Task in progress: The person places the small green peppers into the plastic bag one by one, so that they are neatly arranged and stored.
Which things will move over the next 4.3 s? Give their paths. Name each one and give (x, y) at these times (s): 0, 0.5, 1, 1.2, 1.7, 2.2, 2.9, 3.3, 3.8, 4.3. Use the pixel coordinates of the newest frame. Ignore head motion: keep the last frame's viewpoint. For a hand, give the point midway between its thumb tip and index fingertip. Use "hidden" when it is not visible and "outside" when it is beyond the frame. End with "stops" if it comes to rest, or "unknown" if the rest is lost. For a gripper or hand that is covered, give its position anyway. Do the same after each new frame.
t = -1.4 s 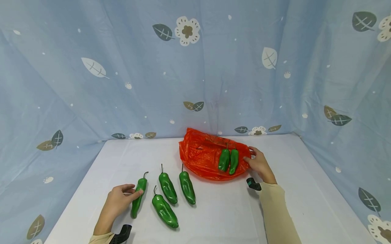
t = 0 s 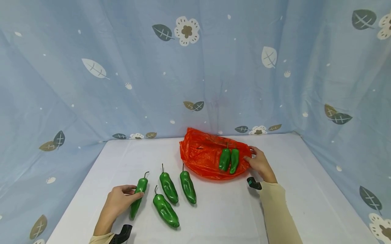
slender green pepper: (138, 197) (138, 192) (142, 186) (144, 183) (149, 178) (155, 172) (167, 163) (174, 159) (182, 154) (188, 152)
left hand: (136, 193) (136, 188) (140, 182) (141, 179) (147, 174) (152, 169) (163, 161) (171, 156) (180, 151) (186, 148)

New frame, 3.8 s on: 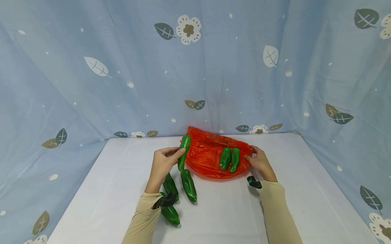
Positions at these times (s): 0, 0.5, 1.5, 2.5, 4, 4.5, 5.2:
slender green pepper: (183, 152) (189, 150) (198, 145) (210, 146) (216, 154) stops
left hand: (181, 150) (187, 147) (198, 142) (209, 143) (215, 152) (216, 153) (217, 155)

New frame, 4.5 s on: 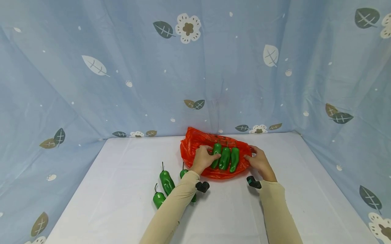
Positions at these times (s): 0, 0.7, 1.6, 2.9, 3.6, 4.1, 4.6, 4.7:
left hand: (215, 153) (216, 154) (216, 154) (200, 150) (181, 150) (169, 152) (156, 159) (155, 160)

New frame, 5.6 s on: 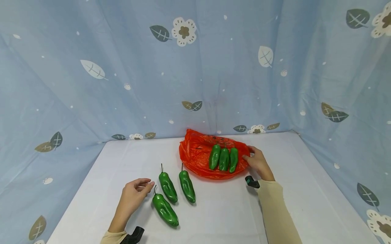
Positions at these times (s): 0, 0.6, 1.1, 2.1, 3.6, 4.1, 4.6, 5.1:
plump green pepper: (165, 210) (165, 210) (166, 211) (167, 210) (155, 200) (154, 196) (156, 193) (159, 187)
left hand: (149, 183) (152, 193) (154, 195) (159, 198) (149, 190) (148, 185) (149, 181) (153, 175)

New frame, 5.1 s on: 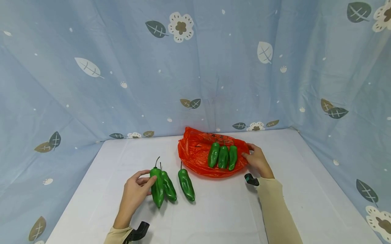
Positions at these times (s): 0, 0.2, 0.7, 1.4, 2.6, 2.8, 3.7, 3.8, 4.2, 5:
plump green pepper: (157, 186) (158, 184) (159, 180) (163, 174) (172, 161) (175, 159) (182, 153) (182, 152) (185, 151) (193, 149)
left hand: (151, 175) (152, 172) (153, 168) (157, 162) (169, 150) (171, 148) (180, 142) (180, 142) (184, 140) (191, 139)

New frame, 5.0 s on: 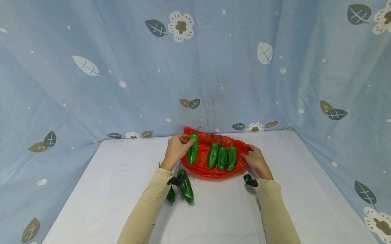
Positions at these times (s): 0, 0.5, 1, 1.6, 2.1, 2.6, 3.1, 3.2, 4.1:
plump green pepper: (192, 149) (196, 149) (201, 150) (204, 153) (206, 155) stops
left hand: (190, 139) (195, 139) (199, 141) (203, 144) (205, 147) (206, 149) (206, 150) (206, 150) (206, 147)

